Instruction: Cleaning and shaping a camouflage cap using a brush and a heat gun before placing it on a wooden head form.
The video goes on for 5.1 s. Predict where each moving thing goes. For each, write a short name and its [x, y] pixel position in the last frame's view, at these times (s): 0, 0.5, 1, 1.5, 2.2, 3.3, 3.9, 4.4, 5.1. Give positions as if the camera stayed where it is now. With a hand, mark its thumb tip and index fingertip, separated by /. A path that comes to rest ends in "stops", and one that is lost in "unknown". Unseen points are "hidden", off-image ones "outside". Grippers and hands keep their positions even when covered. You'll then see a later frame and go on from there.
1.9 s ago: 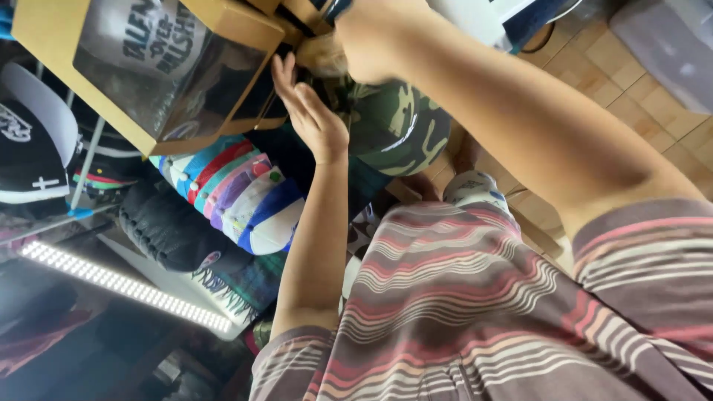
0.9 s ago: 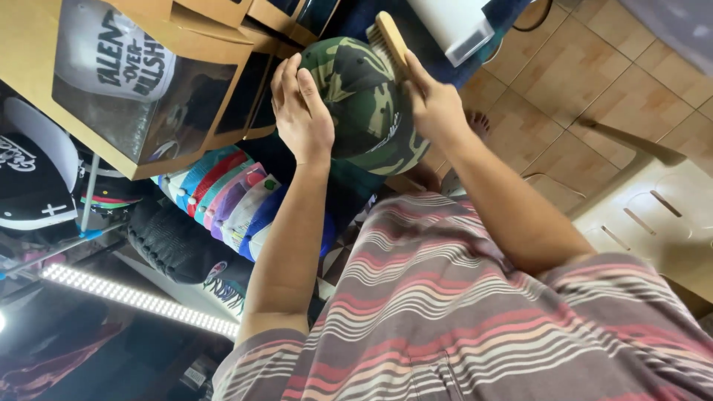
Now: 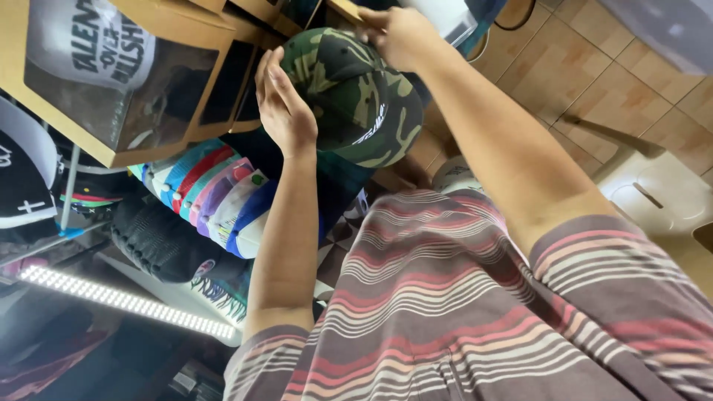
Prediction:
wooden cleaning brush: [345, 11] [405, 78] [426, 152] [402, 73] [333, 165] [429, 145] [340, 118] [290, 48] [395, 68]
left hand: [271, 70]/[279, 45] [279, 66]/[283, 46] [290, 58]/[278, 41] [289, 59]/[275, 42] [290, 59]/[276, 41] [291, 57]/[275, 39] [287, 57]/[272, 39] [260, 68]/[245, 46] [274, 66]/[267, 49]
right hand: [371, 26]/[362, 7] [417, 121]/[417, 87] [441, 186]/[437, 158] [419, 125]/[413, 94] [359, 171]/[327, 166] [445, 184]/[442, 153] [373, 148]/[366, 119] [335, 60]/[316, 56] [421, 112]/[411, 82]

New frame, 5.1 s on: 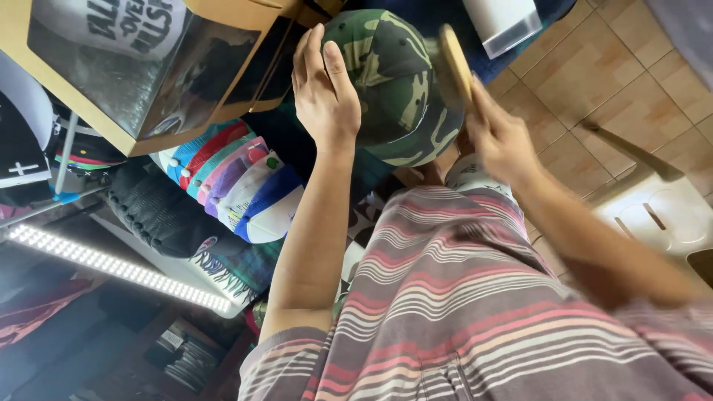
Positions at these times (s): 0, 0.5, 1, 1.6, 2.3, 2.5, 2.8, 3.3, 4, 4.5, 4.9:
wooden cleaning brush: [452, 63] [438, 27] [488, 145] [339, 124] [319, 71] [292, 72] [293, 90] [306, 111] [334, 88] [298, 96] [300, 112]
left hand: [328, 51]/[318, 27] [332, 48]/[318, 22] [342, 105]/[340, 90] [338, 163]/[314, 135] [318, 117]/[296, 80] [283, 107]/[271, 74] [280, 119]/[288, 97] [294, 143]/[291, 109] [354, 145]/[329, 112] [321, 133]/[299, 114] [344, 140]/[314, 133]
right hand: [472, 117]/[466, 82] [448, 72]/[449, 32] [506, 188]/[506, 159] [381, 122]/[363, 105] [375, 107]/[344, 25] [378, 107]/[343, 24] [379, 108]/[344, 20] [380, 104]/[346, 16] [385, 111]/[327, 32] stops

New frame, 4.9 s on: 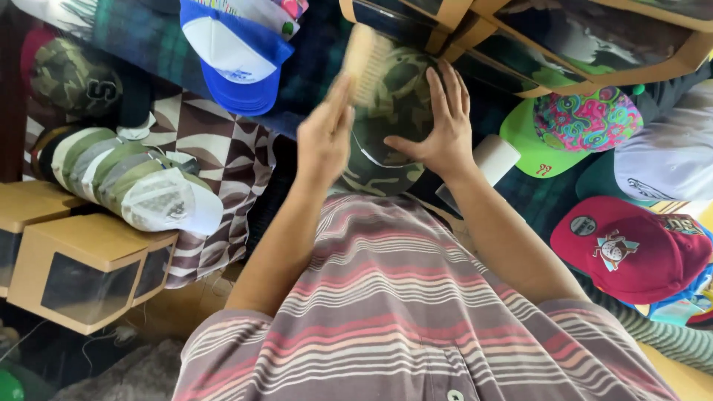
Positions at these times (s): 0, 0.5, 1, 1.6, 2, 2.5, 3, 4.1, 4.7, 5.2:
wooden cleaning brush: [363, 61] [393, 79] [432, 60] [340, 71] [335, 113] [343, 94] [303, 94] [362, 183] [405, 196] [432, 190]
left hand: [350, 111]/[349, 81] [366, 126]/[370, 115] [405, 55]/[410, 40] [314, 93]/[331, 66] [328, 142]/[326, 113] [334, 140]/[336, 112] [313, 135]/[300, 107] [371, 213]/[358, 194] [409, 232]/[398, 208] [398, 220]/[420, 201]
right hand: [385, 137]/[431, 70] [437, 102]/[441, 75] [451, 110]/[469, 86] [442, 125]/[467, 102] [409, 79]/[401, 57] [405, 92]/[406, 48] [395, 88]/[396, 53] [388, 91]/[385, 61] [386, 90]/[387, 62] [389, 87]/[389, 68]

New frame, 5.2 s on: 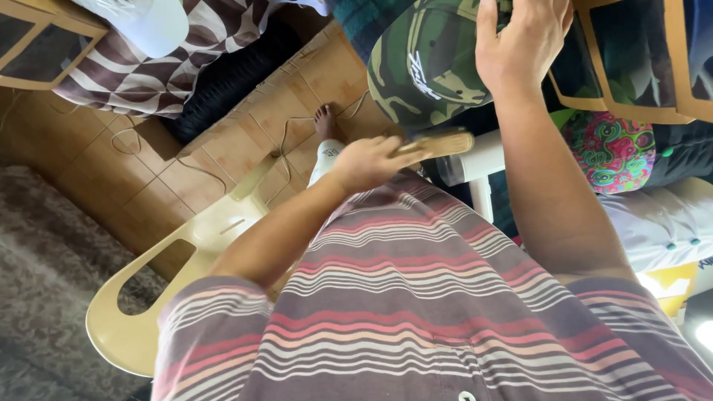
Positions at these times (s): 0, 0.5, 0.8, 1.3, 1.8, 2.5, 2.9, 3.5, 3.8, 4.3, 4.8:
wooden cleaning brush: [441, 146] [309, 31] [396, 31] outside [503, 10] outside outside outside outside outside [547, 57]
left hand: [388, 159]/[426, 149] [297, 82]/[305, 54] [383, 78]/[380, 50] [396, 60]/[402, 28] [436, 21]/outside [415, 10]/outside outside outside outside [380, 17]/outside [472, 76]/[510, 66]

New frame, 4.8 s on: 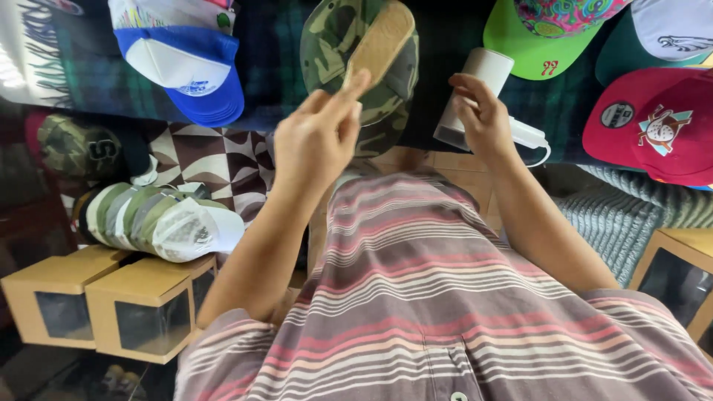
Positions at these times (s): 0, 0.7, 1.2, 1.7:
wooden cleaning brush: [381, 45] [422, 30] [445, 22] outside
left hand: [354, 108]/[365, 80] [421, 65]/[425, 62] [418, 46]/[419, 35] outside
right hand: [459, 100]/[454, 78] [391, 124]/[400, 128] [396, 123]/[400, 124] [400, 124]/[402, 125]

